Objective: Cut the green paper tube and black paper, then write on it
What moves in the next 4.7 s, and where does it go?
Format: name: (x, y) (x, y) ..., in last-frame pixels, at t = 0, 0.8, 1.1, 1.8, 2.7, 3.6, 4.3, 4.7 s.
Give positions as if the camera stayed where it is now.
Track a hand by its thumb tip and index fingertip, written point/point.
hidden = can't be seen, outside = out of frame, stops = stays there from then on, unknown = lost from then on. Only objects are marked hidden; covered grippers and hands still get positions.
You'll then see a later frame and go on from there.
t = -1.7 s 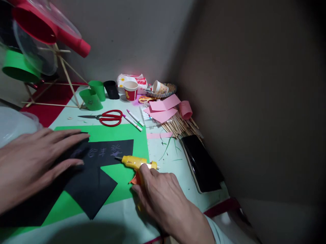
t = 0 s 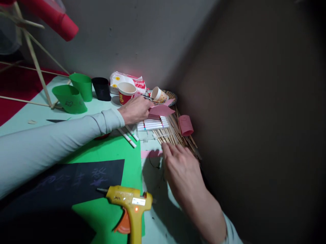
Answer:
pink paper sheets: (161, 109) (158, 105) (155, 100) (158, 110) (156, 109) (150, 119) stops
clear plastic marker case: (153, 126) (153, 126) (153, 126) (156, 120) (158, 117) (148, 140) stops
bunch of white markers: (153, 123) (153, 123) (153, 123) (154, 121) (158, 118) hidden hidden hidden
white marker with pink tip: (132, 133) (132, 133) (132, 133) (132, 133) (132, 133) (127, 124) (130, 129) (134, 153)
white marker cap: hidden hidden hidden hidden hidden hidden (136, 148) (170, 147)
left hand: (149, 110)/(151, 115) (146, 106)/(151, 110) (146, 102)/(149, 106) (148, 125)/(152, 119) (144, 120)/(149, 118) (118, 127)/(122, 132) (143, 126)/(137, 139) (141, 160)/(126, 173)
right hand: (167, 155)/(162, 150) (160, 126)/(160, 126) (158, 136)/(158, 135) (165, 123)/(162, 122) (152, 159)/(148, 159) (135, 140)/(137, 140) (136, 152)/(137, 155) (175, 150)/(171, 153)

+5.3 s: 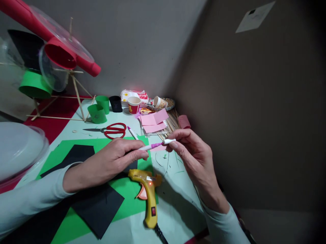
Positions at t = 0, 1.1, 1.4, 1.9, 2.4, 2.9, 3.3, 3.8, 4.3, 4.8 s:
white marker cap: (170, 141) (163, 142) (165, 142) (169, 141) (166, 142) (163, 137) (165, 137) (164, 132) (170, 131) (165, 135)
left hand: (149, 151)/(140, 163) (150, 151)/(146, 166) (153, 152)/(150, 167) (153, 151)/(150, 166) (153, 148)/(151, 162) (152, 146)/(143, 159) (150, 146)/(136, 158) (150, 145)/(136, 158) (155, 146)/(146, 159) (156, 147)/(142, 160)
right hand: (171, 141)/(170, 140) (165, 142)/(162, 143) (166, 142)/(163, 143) (171, 139)/(167, 139) (168, 142)/(165, 142) (161, 138)/(162, 140) (164, 139)/(168, 136) (164, 134)/(163, 130) (170, 130)/(175, 129) (166, 134)/(170, 130)

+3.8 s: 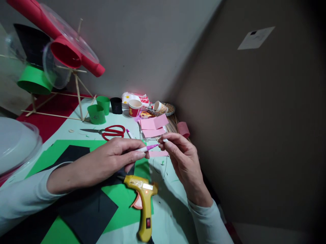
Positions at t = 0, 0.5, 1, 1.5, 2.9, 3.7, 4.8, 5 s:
white marker with pink tip: (144, 149) (149, 152) (148, 152) (148, 152) (113, 111) (103, 107) (129, 110) hidden
white marker cap: (165, 140) (171, 139) (166, 144) (158, 148) (119, 103) (103, 97) hidden hidden
patterned beige paper cup: (160, 107) (160, 107) (160, 107) (160, 107) (175, 103) (133, 114) (130, 115) (130, 116)
left hand: (150, 153)/(135, 165) (155, 155)/(144, 167) (156, 155)/(141, 168) (154, 154)/(140, 168) (127, 113)/(121, 122) (113, 105)/(115, 107) (130, 108)/(131, 106) (130, 109)/(131, 107)
right hand: (165, 142)/(164, 138) (171, 138)/(177, 138) (167, 143)/(171, 139) (160, 148)/(164, 144) (174, 105)/(175, 104) (135, 121)/(134, 121) (145, 120)/(144, 114) (139, 135)/(142, 136)

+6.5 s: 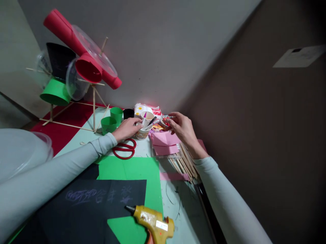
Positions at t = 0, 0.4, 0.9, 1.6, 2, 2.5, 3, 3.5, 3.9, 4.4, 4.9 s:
pink paper sheets: (165, 142) (165, 142) (165, 143) (164, 143) (170, 142) (176, 148) (165, 155) (159, 166) (155, 166) (166, 152) (184, 146)
clear plastic marker case: (166, 153) (166, 153) (166, 153) (164, 150) (169, 148) (176, 157) (162, 162) (151, 165) (146, 162) stops
bunch of white markers: hidden hidden hidden hidden hidden (158, 138) (146, 144) (144, 147) (143, 148) (148, 157) (146, 152)
left hand: (142, 126)/(144, 124) (145, 124)/(144, 124) (144, 122)/(145, 122) (146, 150)/(152, 152) (152, 140)/(157, 137) (164, 146)/(168, 140) (157, 156)/(157, 146) (154, 160)/(153, 153) (152, 159)/(150, 155) (146, 148)/(145, 150) (145, 145)/(146, 147)
right hand: (166, 119)/(165, 117) (178, 139)/(179, 139) (168, 141)/(174, 132) (167, 136)/(172, 129) (174, 133)/(173, 133) (183, 139)/(182, 135) (175, 148)/(176, 144) (164, 152)/(166, 154) (155, 156)/(159, 156) (174, 145)/(175, 142) (152, 154)/(153, 146)

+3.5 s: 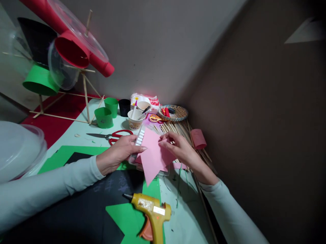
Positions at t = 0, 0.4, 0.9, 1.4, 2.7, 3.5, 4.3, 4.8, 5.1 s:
pink paper sheets: (154, 155) (151, 156) (163, 141) (182, 135) stops
bunch of white markers: (141, 138) (140, 138) (144, 148) (142, 143) (147, 144) (148, 140) (148, 139) (162, 125) (184, 110)
left hand: (151, 150)/(150, 143) (149, 149)/(147, 145) (142, 138)/(142, 140) (141, 136)/(142, 138) (146, 137)/(147, 139) (148, 150)/(147, 145) (144, 151)/(145, 146) (145, 152)/(142, 146) (144, 152)/(141, 146)
right hand: (162, 142)/(164, 144) (153, 146)/(157, 147) (171, 135)/(173, 132) (149, 144)/(150, 136) (151, 154)/(151, 144) (153, 149)/(149, 146) (154, 147)/(151, 146) (160, 132)/(161, 131) (177, 96)/(183, 108)

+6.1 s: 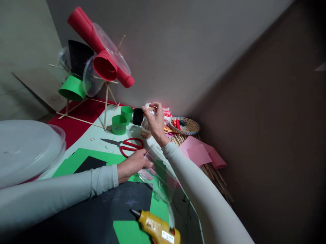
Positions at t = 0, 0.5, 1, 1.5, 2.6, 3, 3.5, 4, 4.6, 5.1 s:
pink paper sheets: (196, 151) (196, 151) (196, 151) (196, 151) (196, 151) (196, 151) (196, 151) (191, 159) (189, 155) (232, 107)
clear plastic marker case: (158, 173) (162, 171) (169, 169) (181, 162) (180, 115) (187, 115) (185, 124) (187, 125) stops
bunch of white markers: (149, 114) (149, 120) (152, 123) (152, 123) (152, 123) (153, 122) (159, 123) stops
patterned beige paper cup: (146, 130) (146, 130) (146, 130) (146, 130) (146, 130) (150, 132) (158, 132) stops
left hand: (155, 166)/(156, 159) (155, 165)/(156, 160) (162, 157)/(157, 155) (169, 152)/(165, 150) (144, 127)/(142, 120) (149, 129)/(149, 125) (156, 130)/(157, 128) (155, 131)/(153, 128) (158, 149)/(157, 150) (160, 153)/(159, 155)
right hand: (144, 106)/(150, 106) (154, 113)/(152, 110) (190, 154)/(186, 154) (202, 149)/(192, 146) (188, 119)/(191, 116) (200, 122)/(202, 118) (200, 127)/(202, 124) (191, 167)/(180, 160) (193, 163)/(183, 154) (238, 112)/(232, 108)

